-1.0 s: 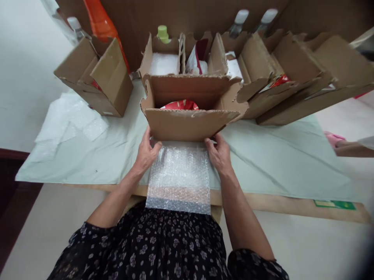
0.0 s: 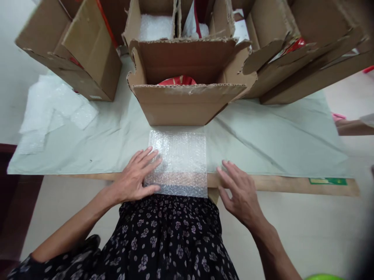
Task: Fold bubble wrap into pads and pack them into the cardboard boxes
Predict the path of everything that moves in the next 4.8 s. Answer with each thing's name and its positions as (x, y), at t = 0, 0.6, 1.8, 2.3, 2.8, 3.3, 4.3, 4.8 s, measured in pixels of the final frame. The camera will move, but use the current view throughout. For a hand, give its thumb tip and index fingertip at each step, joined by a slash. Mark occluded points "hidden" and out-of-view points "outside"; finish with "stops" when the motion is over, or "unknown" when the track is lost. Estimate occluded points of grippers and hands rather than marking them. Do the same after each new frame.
square bubble wrap sheet: (178, 163) (177, 154) (170, 160) (168, 159) (162, 151) (162, 150) (170, 159) (186, 158)
left hand: (160, 185)/(164, 160) (152, 162)/(154, 164) (151, 141)/(154, 134) (169, 194)/(172, 175) (158, 169)/(158, 155) (156, 166)/(155, 150) (161, 158)/(161, 145) (180, 165)/(185, 142)
right hand: (216, 182)/(209, 166) (206, 165)/(203, 169) (190, 174)/(194, 156) (185, 180)/(181, 171) (186, 181)/(189, 159) (175, 167)/(166, 163) (174, 157)/(175, 151) (192, 163)/(193, 163)

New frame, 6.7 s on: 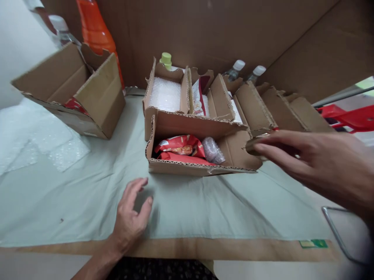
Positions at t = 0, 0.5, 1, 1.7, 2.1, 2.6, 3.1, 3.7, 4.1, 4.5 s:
cardboard box with red snack packets: (196, 147) (189, 154) (104, 174) (172, 173) (236, 219) (138, 189) (135, 184) (118, 129) (123, 109) (129, 101)
left hand: (147, 195)/(149, 179) (156, 186)/(146, 168) (114, 235)/(100, 221) (132, 211)/(114, 185) (159, 236)/(136, 197) (97, 186)/(96, 156) (102, 215)/(105, 181) (111, 176)/(109, 156) (116, 141)/(117, 146) (118, 132)/(119, 138)
right hand: (253, 147)/(254, 149) (213, 185)/(214, 171) (143, 165)/(145, 137) (193, 205)/(205, 182) (236, 251)/(272, 229) (153, 262)/(165, 243) (151, 214)/(153, 191) (138, 165)/(144, 145) (149, 162)/(149, 148) (148, 162)/(145, 153)

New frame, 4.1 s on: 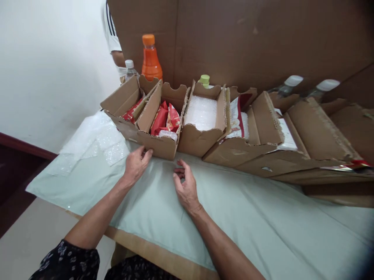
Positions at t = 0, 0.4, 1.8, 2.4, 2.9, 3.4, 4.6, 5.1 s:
cardboard box with red snack packets: (162, 124) (167, 117) (164, 119) stops
cardboard box with red and pink snack packets: (127, 107) (127, 107) (131, 109) (114, 163) (154, 175) (224, 174) (238, 183) (238, 183)
long bubble wrap sheet: (112, 145) (112, 145) (112, 145) (112, 145) (112, 145) (112, 145) (159, 221) (169, 226)
left hand: (151, 150)/(150, 153) (153, 142)/(153, 146) (122, 124)/(123, 124) (132, 193)/(137, 195) (75, 172)/(59, 152) (162, 183)/(169, 165) (140, 230)/(151, 229) (151, 230)/(156, 210)
right hand: (176, 174)/(177, 160) (175, 173)/(173, 164) (174, 172)/(169, 169) (174, 170)/(171, 166) (207, 196)/(204, 186) (263, 209)/(247, 195) (209, 274)/(211, 255) (196, 238)/(192, 236)

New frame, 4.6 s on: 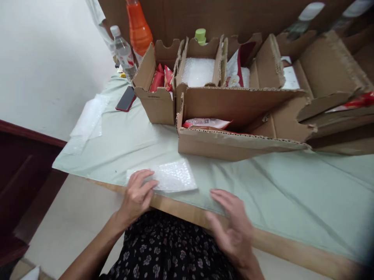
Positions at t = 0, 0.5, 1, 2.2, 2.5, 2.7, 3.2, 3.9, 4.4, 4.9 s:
long bubble wrap sheet: (164, 177) (164, 190) (209, 194) (213, 213) (229, 230) hidden (217, 230) (212, 213) (212, 209) (210, 202)
left hand: (149, 186)/(158, 184) (159, 188)/(161, 172) (157, 180)/(162, 162) (172, 180)/(185, 165) (161, 173)/(163, 176) (156, 180)/(160, 186) (156, 213)/(159, 196) (153, 168)/(150, 172) (191, 191)/(197, 174) (168, 178)/(164, 159)
right hand: (208, 210)/(209, 196) (198, 188)/(195, 188) (256, 210)/(260, 209) (243, 209)/(243, 214) (252, 213)/(254, 214) (276, 229)/(281, 234) (264, 255)/(256, 234) (260, 195)/(259, 196) (205, 189)/(213, 169) (244, 199)/(258, 183)

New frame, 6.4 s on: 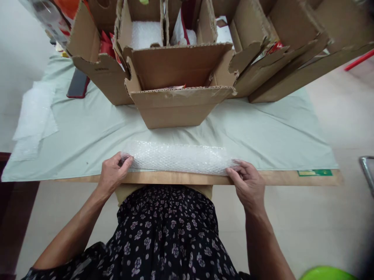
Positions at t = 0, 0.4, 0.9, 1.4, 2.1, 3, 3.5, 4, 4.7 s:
long bubble wrap sheet: (178, 158) (177, 158) (170, 163) (139, 154) (130, 136) (134, 136) (135, 140) (139, 149) (139, 160)
left hand: (131, 157)/(130, 160) (130, 158)/(123, 152) (117, 150)/(115, 150) (125, 107)/(128, 103) (126, 159)/(121, 142) (134, 167)/(133, 157) (129, 157)/(131, 149) (131, 159)/(133, 153) (138, 162)/(139, 152)
right hand: (227, 167)/(231, 161) (221, 161)/(230, 154) (211, 174)/(219, 154) (146, 196)/(137, 189) (139, 146)/(142, 132) (145, 160)/(142, 158) (144, 161)/(139, 155) (147, 160)/(143, 153) (150, 160)/(151, 152)

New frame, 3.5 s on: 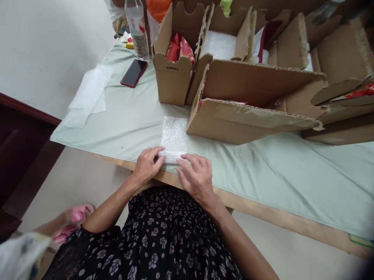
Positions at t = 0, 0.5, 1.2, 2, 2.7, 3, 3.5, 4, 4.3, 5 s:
cardboard box with red and pink snack packets: (251, 103) (251, 103) (251, 103) (251, 103) (250, 104) (253, 104) (253, 104) (253, 104) (248, 105) (226, 115)
long bubble wrap sheet: (174, 142) (175, 152) (175, 163) (350, 84) (253, 111) (256, 111) stops
left hand: (162, 156)/(165, 149) (165, 159)/(167, 154) (174, 164)/(175, 155) (209, 119)/(226, 101) (206, 120)/(223, 111) (188, 125)/(180, 97) (190, 129)/(180, 105) (189, 123)/(182, 104) (201, 121)/(202, 109) (185, 143)/(180, 124)
right hand: (178, 165)/(176, 158) (181, 165)/(178, 157) (187, 167)/(187, 158) (335, 94)/(346, 83) (257, 114)/(256, 114) outside (271, 179)/(275, 170) (273, 161)/(301, 149) (252, 144)/(276, 128) (225, 158)/(230, 153)

